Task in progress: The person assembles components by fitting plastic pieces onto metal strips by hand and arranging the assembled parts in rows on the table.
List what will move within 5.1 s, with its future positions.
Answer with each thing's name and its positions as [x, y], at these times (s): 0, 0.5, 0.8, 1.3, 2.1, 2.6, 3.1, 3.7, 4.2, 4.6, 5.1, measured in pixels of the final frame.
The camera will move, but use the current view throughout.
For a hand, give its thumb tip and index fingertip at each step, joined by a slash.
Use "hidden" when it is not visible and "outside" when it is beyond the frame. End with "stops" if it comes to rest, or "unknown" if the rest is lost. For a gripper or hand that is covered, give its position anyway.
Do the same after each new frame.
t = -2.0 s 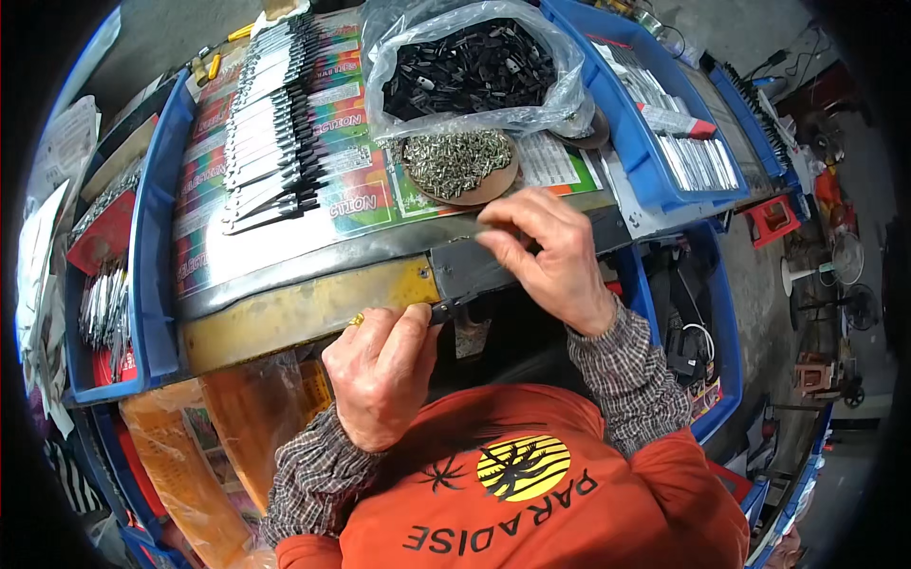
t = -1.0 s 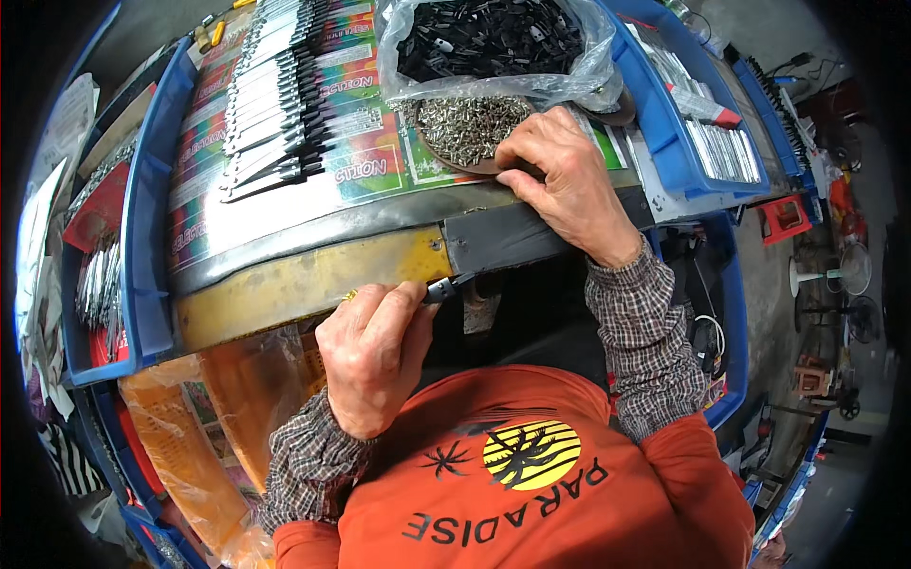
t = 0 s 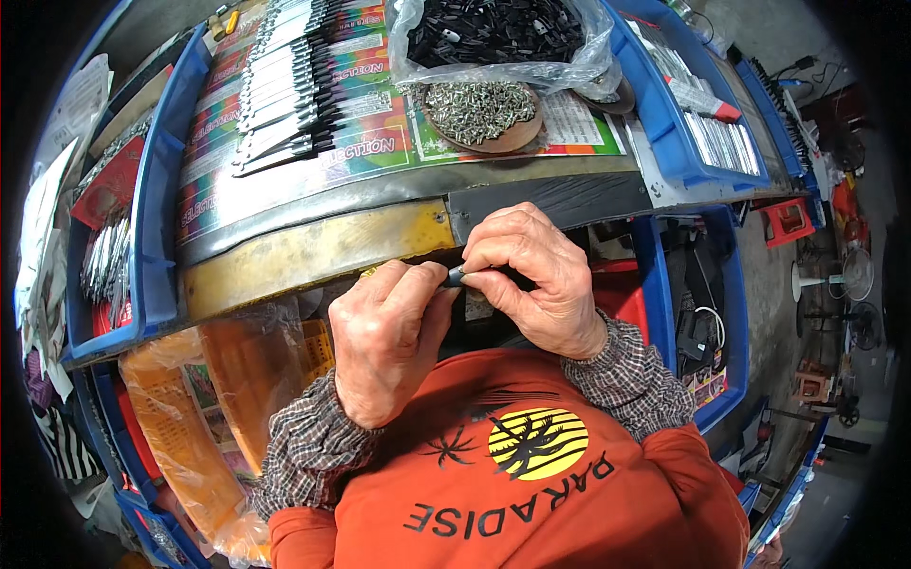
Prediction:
metal strip assembly with black plastic head: [453, 277] [450, 276] [459, 276] [463, 288] [457, 276] [300, 116] [292, 53] [295, 49] hidden hidden hidden
left hand: [443, 296]/[439, 277] [440, 294]/[439, 273] [443, 294]/[439, 276] [445, 302]/[447, 288] [452, 294]/[452, 276] [302, 121]/[294, 106] [286, 59]/[290, 45] [290, 52]/[296, 40] [287, 56]/[295, 37] [266, 132]/[268, 128] [119, 221]/[119, 221]
right hand: [466, 277]/[476, 263] [477, 296]/[466, 272] [474, 279]/[472, 250] [479, 280]/[464, 273] [465, 268]/[461, 267] [490, 206]/[483, 198] [494, 215]/[489, 205] [494, 225]/[490, 211] [496, 220]/[489, 209] [512, 208]/[501, 201] [506, 197]/[499, 191]

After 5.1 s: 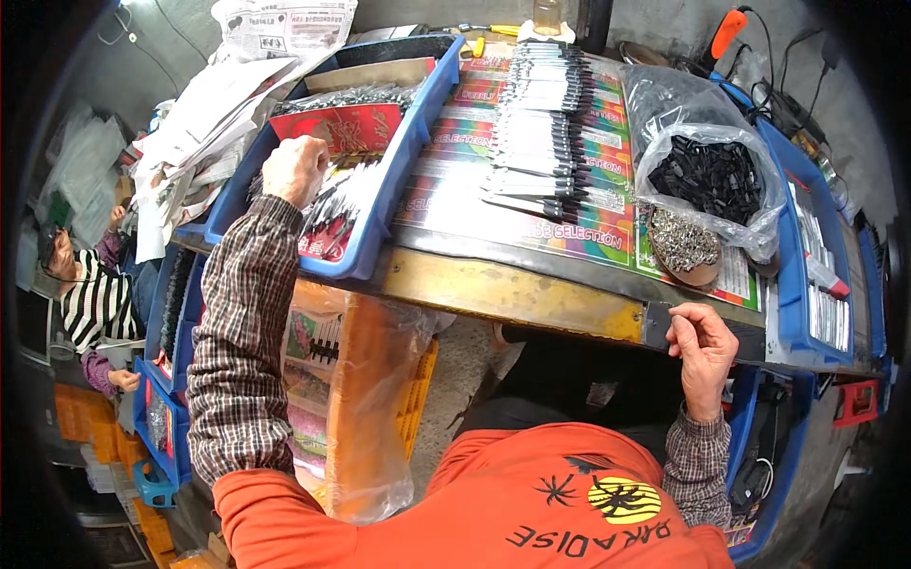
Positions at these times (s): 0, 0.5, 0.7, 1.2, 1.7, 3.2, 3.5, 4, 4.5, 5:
silver metal strip: hidden hidden hidden hidden hidden [625, 302] [643, 334] [646, 365] stops
flat silver metal strip: hidden hidden hidden hidden hidden [820, 320] [742, 346] [656, 377] [653, 367] [653, 366]
left hand: [321, 159]/[320, 158] [321, 162]/[318, 156] [309, 165]/[310, 155] [290, 164]/[288, 160] [294, 138]/[297, 124] [615, 324]/[626, 303] [639, 349]/[641, 342] [645, 370]/[650, 358] [646, 371]/[647, 365] [644, 371]/[648, 366]
right hand: [676, 317]/[673, 311] [677, 318]/[672, 313] [665, 325]/[664, 319] [764, 322]/[766, 317] [811, 292]/[809, 279] [819, 306]/[823, 309] [732, 351]/[736, 347] [645, 390]/[653, 343] [638, 387]/[650, 340] [637, 386]/[649, 332]

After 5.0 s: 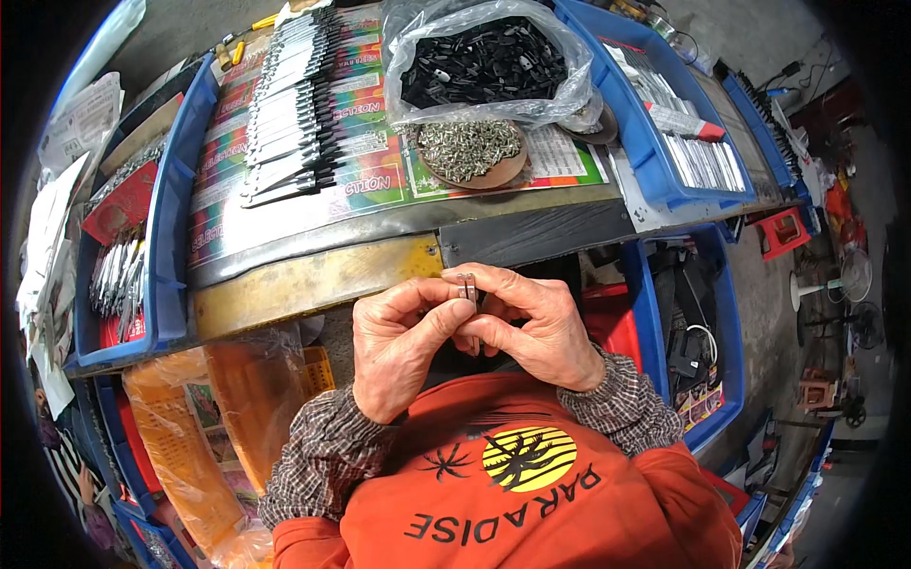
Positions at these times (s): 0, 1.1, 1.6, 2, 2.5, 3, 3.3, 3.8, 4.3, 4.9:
silver metal strip: [464, 294] [479, 289] [460, 276] [430, 273] [412, 269] [409, 268] [408, 276] [439, 292] [457, 312] [460, 328]
flat silver metal strip: [473, 296] [485, 289] [465, 277] [434, 275] [417, 272] [413, 271] [413, 279] [443, 293] [461, 314] [462, 331]
black plastic head piece: hidden hidden hidden hidden hidden hidden [463, 68] [498, 248] [491, 282] [475, 316]
left hand: [463, 306]/[468, 298] [482, 305]/[476, 285] [460, 286]/[458, 267] [425, 282]/[424, 269] [407, 282]/[404, 266] [406, 282]/[402, 265] [404, 285]/[400, 272] [431, 301]/[431, 286] [451, 321]/[453, 305] [458, 334]/[456, 323]
right hand: [464, 325]/[449, 262] [490, 293]/[484, 273] [477, 270]/[474, 251] [481, 98]/[481, 90] [452, 83]/[438, 71] [448, 78]/[452, 80] [474, 79]/[471, 67] [492, 259]/[488, 237] [496, 287]/[481, 269] [481, 312]/[473, 308]

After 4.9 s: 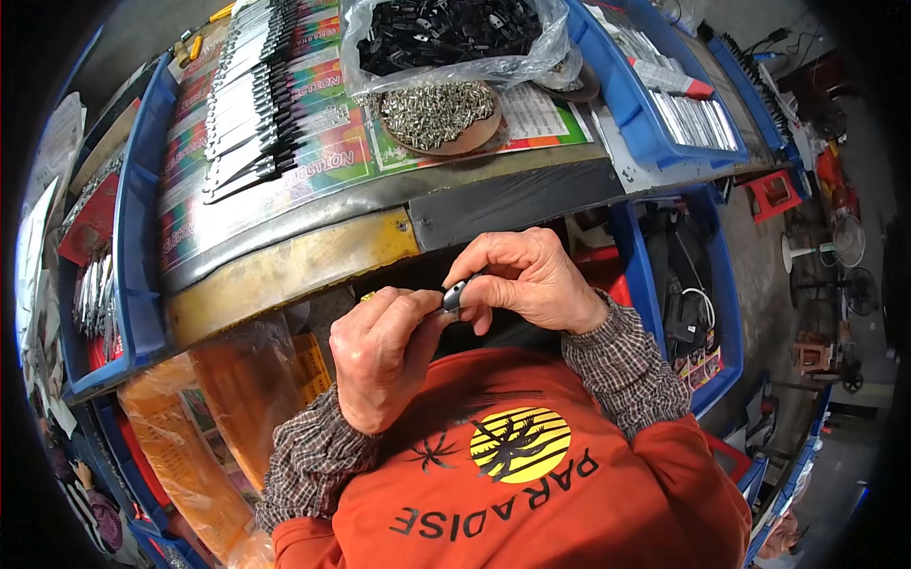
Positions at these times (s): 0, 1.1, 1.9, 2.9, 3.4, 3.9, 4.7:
silver metal strip: [440, 309] [456, 331] [455, 324] hidden hidden hidden hidden
flat silver metal strip: [443, 312] [457, 332] [456, 325] hidden hidden hidden hidden
black plastic head piece: [455, 294] [472, 323] [474, 316] [410, 266] [410, 265] [414, 267] [424, 285]
left hand: [439, 314]/[435, 303] [450, 336]/[451, 324] [451, 329]/[450, 317] [390, 282]/[385, 269] [392, 288]/[384, 272] [394, 291]/[386, 276] [417, 306]/[410, 286]
right hand: [461, 289]/[452, 286] [476, 331]/[466, 317] [477, 323]/[471, 308] [466, 167]/[462, 136] [465, 165]/[458, 140] [466, 156]/[466, 149] [439, 278]/[434, 265]

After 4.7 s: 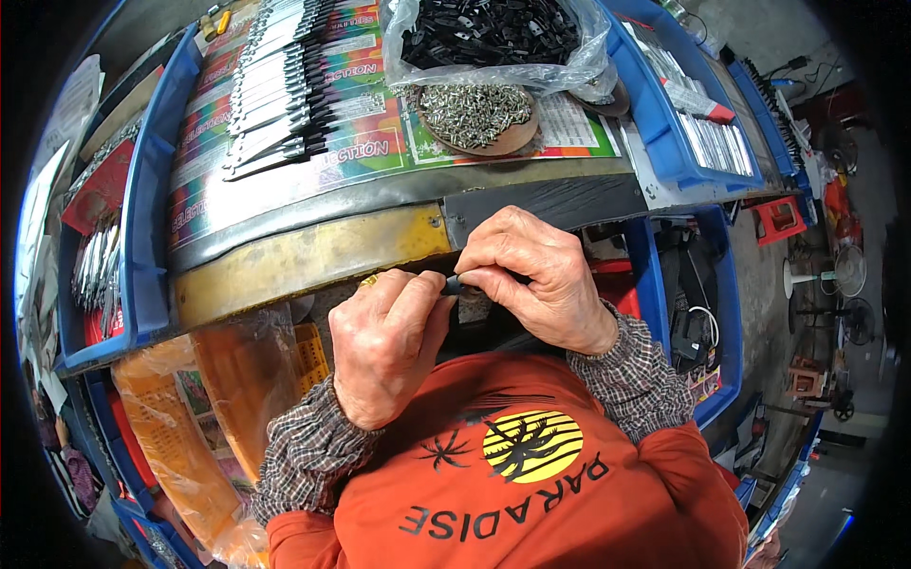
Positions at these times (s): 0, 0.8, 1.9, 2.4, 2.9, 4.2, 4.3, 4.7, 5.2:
black plastic head piece: [453, 284] [455, 289] [445, 264] [432, 259] [437, 265] [451, 278] [453, 277] [466, 278] [469, 275]
left hand: [441, 305]/[438, 284] [445, 305]/[445, 287] [429, 281]/[427, 259] [414, 281]/[411, 261] [418, 290]/[413, 271] [440, 295]/[439, 277] [442, 295]/[441, 278] stops
right hand: [468, 279]/[466, 265] [481, 307]/[467, 277] [500, 174]/[499, 149] [496, 164]/[492, 140] [499, 170]/[503, 158] [474, 304]/[462, 281] [475, 304]/[465, 282] [471, 287]/[480, 272] [466, 274]/[455, 270]

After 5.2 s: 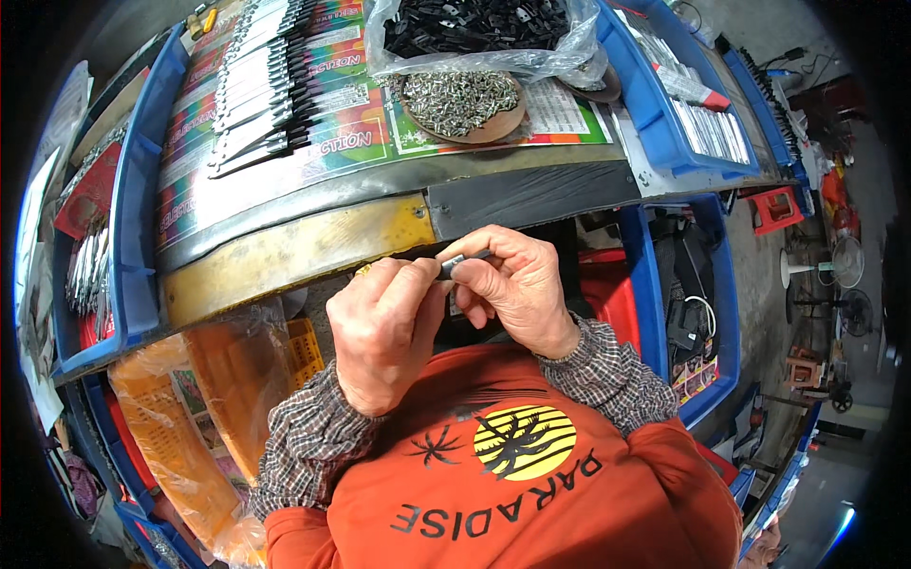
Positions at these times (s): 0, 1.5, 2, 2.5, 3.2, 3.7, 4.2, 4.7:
black plastic head piece: [455, 265] [264, 82] hidden hidden hidden hidden hidden hidden
left hand: [433, 283]/[433, 267] [257, 96]/[247, 84] [271, 56]/[273, 43] [273, 48]/[279, 38] [148, 185]/[149, 183] [103, 265]/[102, 268] [103, 284]/[102, 283] [101, 284]/[99, 285]
right hand: [452, 263]/[442, 260] [462, 206]/[457, 176] [461, 215]/[460, 188] [461, 215]/[462, 189] [482, 202]/[476, 187] [481, 193]/[476, 183] unknown

